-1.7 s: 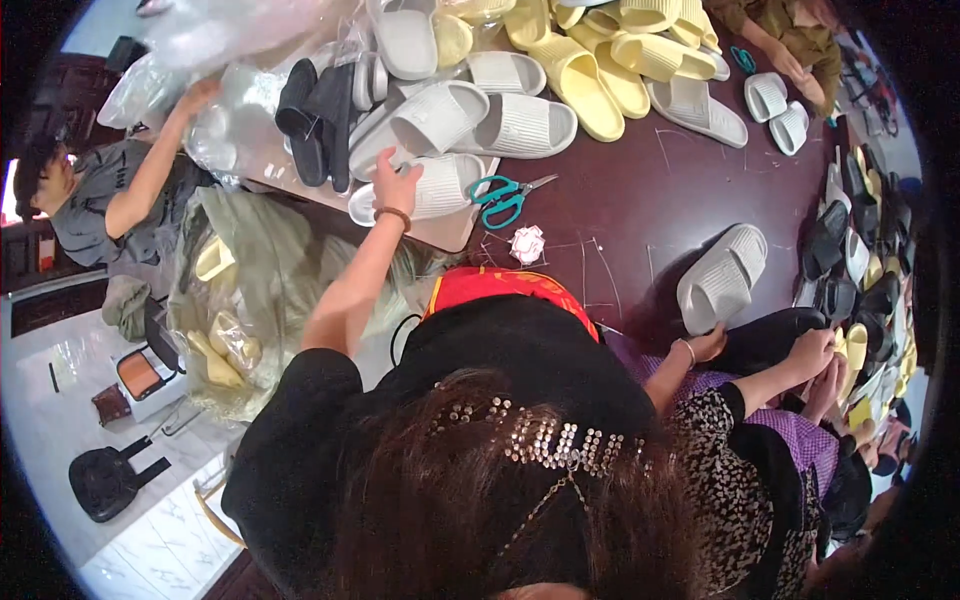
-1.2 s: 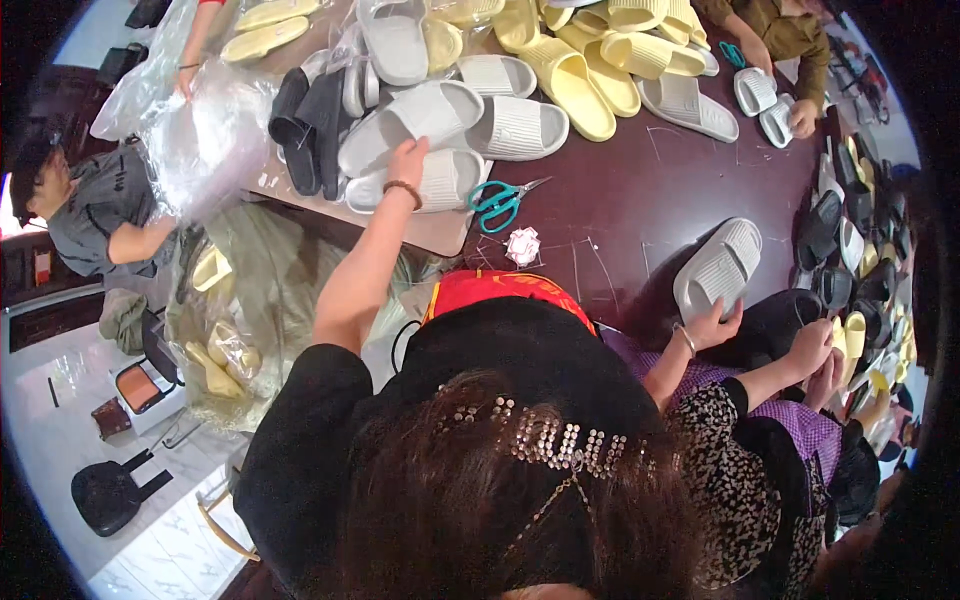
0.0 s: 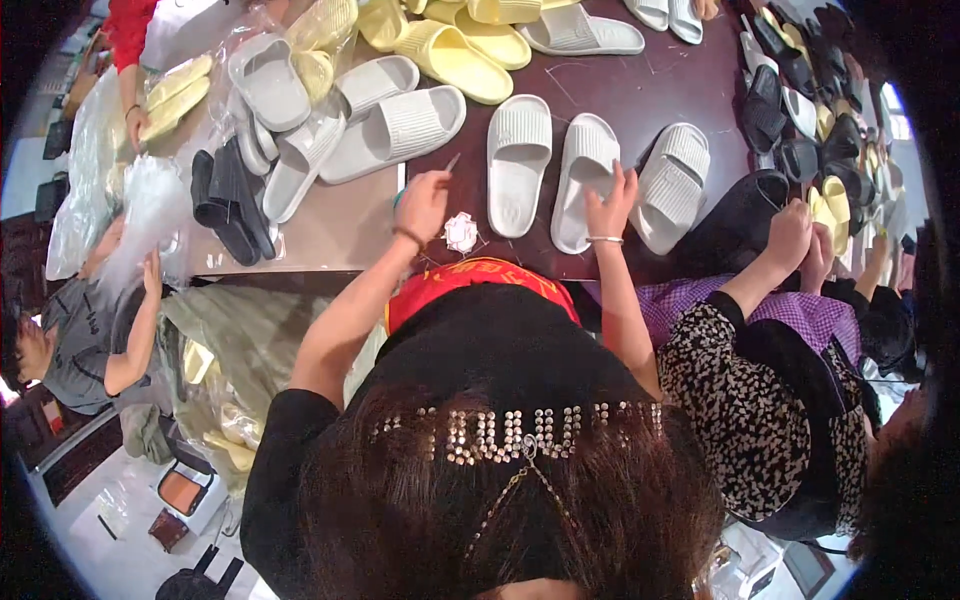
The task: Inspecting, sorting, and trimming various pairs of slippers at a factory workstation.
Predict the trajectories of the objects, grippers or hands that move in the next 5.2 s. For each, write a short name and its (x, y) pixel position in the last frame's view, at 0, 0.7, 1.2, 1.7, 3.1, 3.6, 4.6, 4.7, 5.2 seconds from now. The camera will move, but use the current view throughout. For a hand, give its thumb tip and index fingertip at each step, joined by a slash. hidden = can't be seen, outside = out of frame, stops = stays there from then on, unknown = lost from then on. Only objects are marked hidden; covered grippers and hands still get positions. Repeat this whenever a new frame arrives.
teal-handled scissors: (425, 189) (416, 201) (504, 211) (462, 178) (430, 198) stops
light gray ribbed slipper: (518, 163) (518, 163) (518, 163) (518, 163) (534, 155) (409, 129) (461, 183) (470, 178) (457, 186)
light gray ribbed slipper: (585, 180) (585, 185) (592, 178) (592, 178) (599, 168) (624, 146) (530, 169) (523, 170) (531, 184)
left hand: (446, 192)/(444, 171) (420, 216)/(412, 187) (511, 224)/(508, 224) (473, 187)/(466, 168) (531, 139)/(549, 100) (438, 83)/(434, 56) (456, 175)/(442, 149) (468, 175)/(458, 149) (443, 168)/(445, 154)
right hand: (593, 186)/(620, 162) (567, 178)/(571, 175) (570, 188)/(573, 185) (547, 209)/(549, 204) (626, 149)/(630, 125) (648, 139)/(638, 112) (517, 189)/(560, 163) (511, 188)/(546, 160) (573, 164)/(571, 165)

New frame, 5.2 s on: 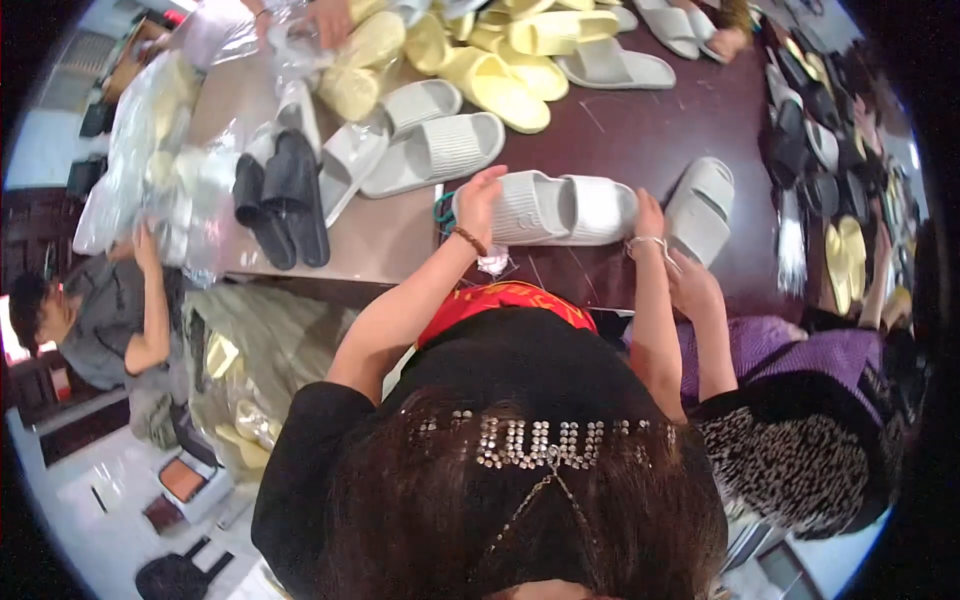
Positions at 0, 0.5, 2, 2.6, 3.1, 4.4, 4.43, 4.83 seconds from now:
teal-handled scissors: (446, 213) (446, 213) (446, 213) (475, 198) (474, 204) (565, 142) (545, 142) (471, 191)
light gray ribbed slipper: (519, 208) (559, 200) hidden hidden hidden hidden hidden hidden
light gray ribbed slipper: (594, 210) (641, 170) (686, 210) stops
light gray ribbed slipper: (434, 153) (434, 153) (612, 193) (643, 213) (643, 220) (654, 235) (654, 234) (664, 201)
left hand: (504, 185)/(507, 169) (537, 180)/(541, 163) (569, 188)/(569, 156) (464, 212)/(477, 186) (458, 210)/(466, 181) (580, 148)/(576, 150) (563, 146)/(557, 148) (469, 185)/(461, 176)
right hand: (640, 193)/(637, 193) (654, 188)/(646, 177) (646, 187)/(648, 168) (669, 197)/(679, 180) (674, 210)/(680, 197) (684, 235)/(703, 211) (690, 238)/(705, 212) (711, 234)/(716, 199)

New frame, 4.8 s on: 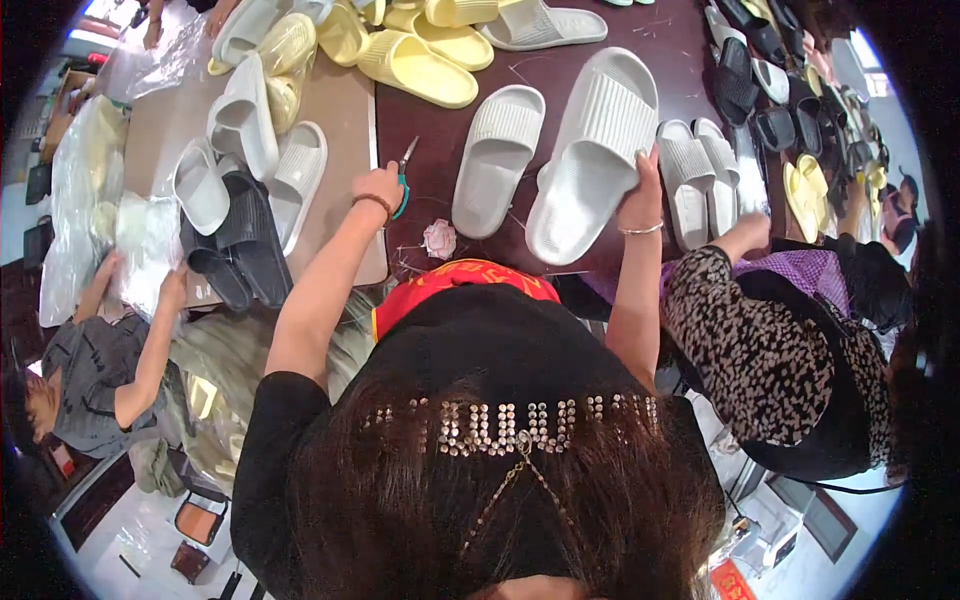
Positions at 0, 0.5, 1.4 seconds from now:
light gray ribbed slipper: (594, 154) (587, 153) (624, 195)
left hand: (399, 179)/(390, 173) (552, 199)/(556, 191) (518, 131)/(502, 114)
right hand: (644, 156)/(640, 127) (627, 160)/(617, 139) (637, 213)/(634, 199)

